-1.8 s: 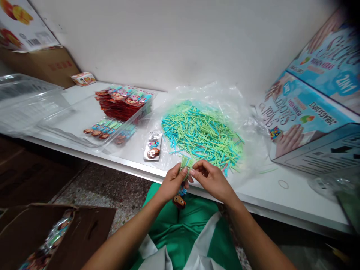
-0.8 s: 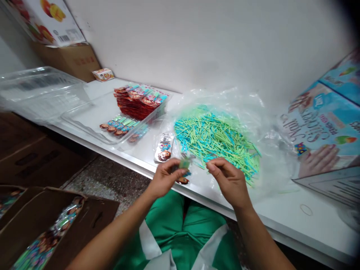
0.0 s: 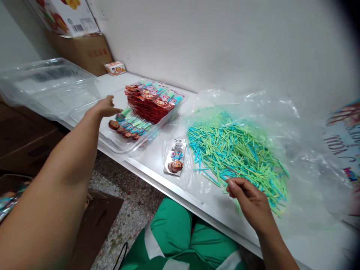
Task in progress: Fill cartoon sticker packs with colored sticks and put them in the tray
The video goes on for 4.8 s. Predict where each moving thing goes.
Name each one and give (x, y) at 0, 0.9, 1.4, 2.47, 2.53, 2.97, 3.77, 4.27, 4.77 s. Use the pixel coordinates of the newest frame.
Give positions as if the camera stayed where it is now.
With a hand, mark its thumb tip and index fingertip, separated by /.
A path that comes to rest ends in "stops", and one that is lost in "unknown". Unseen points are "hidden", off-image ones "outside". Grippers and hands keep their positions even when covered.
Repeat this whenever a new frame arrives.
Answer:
cartoon sticker pack: (176, 157) (176, 157) hidden (205, 213) (203, 212) (202, 211) (207, 203) (209, 196) (211, 187)
bunch of green and blue sticks: hidden hidden hidden hidden hidden (259, 158) (245, 187) (244, 190) (243, 193)
right hand: (230, 186)/(227, 184) (251, 216)/(243, 211) (239, 211)/(235, 198) (261, 195)/(253, 187) (258, 188)/(253, 184) (259, 159)/(261, 159) (239, 190)/(233, 189) (229, 196)/(227, 190) (241, 194)/(233, 194)

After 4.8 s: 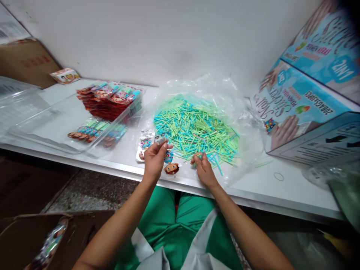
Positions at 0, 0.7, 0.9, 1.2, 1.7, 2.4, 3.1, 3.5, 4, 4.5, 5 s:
cartoon sticker pack: (168, 157) (164, 164) (163, 166) (166, 173) (173, 180) (174, 186) (172, 188) (175, 180) (172, 185) (177, 180) (175, 206)
bunch of green and blue sticks: (199, 156) (197, 157) (193, 158) (191, 159) (187, 160) (185, 164) (185, 166) (185, 174) (185, 171) (186, 176) (183, 183)
left hand: (169, 144)/(168, 141) (165, 152)/(166, 149) (164, 154)/(165, 151) (168, 160)/(171, 158) (177, 166)/(181, 166) (182, 173)/(185, 174) (184, 177)/(183, 178) (184, 178)/(184, 180) (184, 178)/(183, 179) (184, 181)/(186, 179) (190, 185)/(191, 191)
right hand: (197, 157)/(193, 160) (194, 157)/(188, 158) (190, 160)/(187, 161) (188, 161)/(186, 163) (186, 163)/(189, 167) (186, 170)/(184, 168) (188, 174)/(185, 171) (189, 182)/(182, 172) (191, 178)/(181, 159) (190, 182)/(181, 166) (183, 178)/(174, 165)

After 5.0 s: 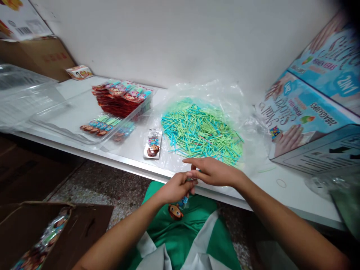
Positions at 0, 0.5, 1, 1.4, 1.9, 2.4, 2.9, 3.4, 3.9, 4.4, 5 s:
cartoon sticker pack: (181, 200) (183, 198) (185, 198) (187, 198) (187, 198) (186, 199) (186, 199) (186, 199) (185, 200) (185, 182) (183, 167)
bunch of green and blue sticks: (191, 179) (190, 164) (189, 164) (191, 165) (192, 168) (192, 168) (192, 170) (192, 170) (192, 172) (185, 163) (183, 166)
left hand: (197, 182)/(198, 188) (193, 172)/(194, 178) (194, 173)/(197, 178) (195, 173)/(199, 179) (195, 173)/(199, 179) (195, 173)/(199, 180) (195, 175)/(198, 181) (195, 175)/(197, 181) (195, 177)/(197, 183) (191, 172)/(192, 168) (190, 176)/(189, 161)
right hand: (191, 175)/(182, 162) (194, 146)/(187, 150) (193, 164)/(194, 167) (196, 164)/(192, 163) (197, 166)/(194, 163) (194, 164)/(194, 166) (194, 166)/(192, 163) (194, 167)/(192, 167) (192, 165)/(188, 166) (194, 166)/(191, 169) (196, 163)/(194, 164)

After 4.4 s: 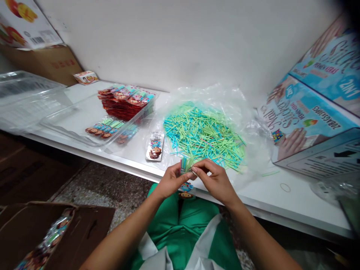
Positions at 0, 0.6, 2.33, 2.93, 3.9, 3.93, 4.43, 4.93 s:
cartoon sticker pack: (186, 184) (185, 169) (89, 122) (99, 124) (95, 126) stops
cartoon sticker pack: (155, 146) (155, 146) (155, 146) (155, 146) (155, 146) (155, 146) (154, 146) (178, 179)
bunch of green and blue sticks: (187, 165) (185, 169) (96, 117) hidden hidden hidden hidden hidden
left hand: (193, 175)/(194, 171) (191, 178)/(190, 163) unknown
right hand: (196, 169)/(193, 172) (197, 166)/(195, 166) (192, 157)/(191, 158) (190, 148)/(189, 148) (174, 151)/(173, 153) (176, 152)/(174, 154) (192, 165)/(190, 167) (182, 172)/(181, 178)

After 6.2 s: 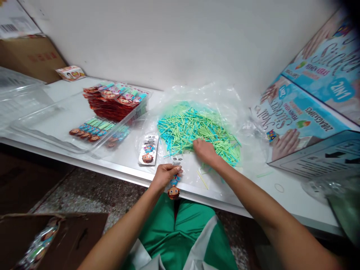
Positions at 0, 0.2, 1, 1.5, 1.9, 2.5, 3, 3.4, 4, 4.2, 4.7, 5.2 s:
cartoon sticker pack: (175, 179) (175, 179) (173, 179) (172, 179) (172, 184) (172, 189) (174, 181) (173, 194) (176, 184) (175, 185) (176, 195) (177, 207)
bunch of green and blue sticks: hidden (203, 133) (197, 158) (195, 153) (190, 159) (188, 168) (187, 171) (186, 171) (186, 177) (185, 182) (189, 186) (184, 174)
left hand: (183, 167)/(183, 169) (182, 167)/(182, 169) (179, 166)/(181, 168) (178, 166)/(179, 167) (182, 172)/(182, 174) (184, 178)/(183, 179) (183, 180)/(182, 181) (186, 183)/(188, 184) (183, 182)/(184, 183) (182, 184)/(185, 184) (188, 190)/(188, 193) (186, 182)/(188, 186)
right hand: (197, 146)/(196, 145) (202, 137)/(204, 137) (194, 158)/(191, 159) (192, 155)/(193, 159) (189, 164)/(188, 165) (188, 176)/(183, 168) (187, 181)/(181, 168) (187, 180)/(190, 181) (188, 187)/(183, 183) (188, 190)/(182, 182) (190, 193)/(176, 168) (189, 172)/(188, 175)

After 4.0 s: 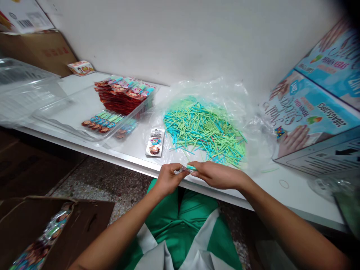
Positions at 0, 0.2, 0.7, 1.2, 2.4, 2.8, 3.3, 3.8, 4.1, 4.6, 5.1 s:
cartoon sticker pack: (181, 173) (181, 175) (181, 184) (182, 194) (190, 200) (190, 199) (189, 199) (184, 201) (178, 198) (176, 197) (175, 195)
bunch of green and blue sticks: (191, 167) (190, 172) (194, 175) (189, 164) (197, 171) (197, 171) (196, 172) (191, 170) (183, 169) (180, 172) (178, 171)
left hand: (189, 172)/(189, 173) (187, 174)/(190, 174) (194, 179)/(193, 182) (192, 171)/(193, 176) (200, 175)/(201, 181) (200, 176)/(201, 182) (200, 177)/(201, 184) (194, 176)/(194, 180) (188, 175)/(186, 178) stops
right hand: (193, 176)/(188, 173) (193, 179)/(188, 172) (195, 181)/(182, 159) (195, 162)/(193, 165) (203, 170)/(198, 171) (201, 169)/(198, 171) (199, 168)/(196, 170) (198, 160)/(196, 160) (191, 160)/(191, 159) (196, 155)/(196, 155) (196, 153)/(194, 153)

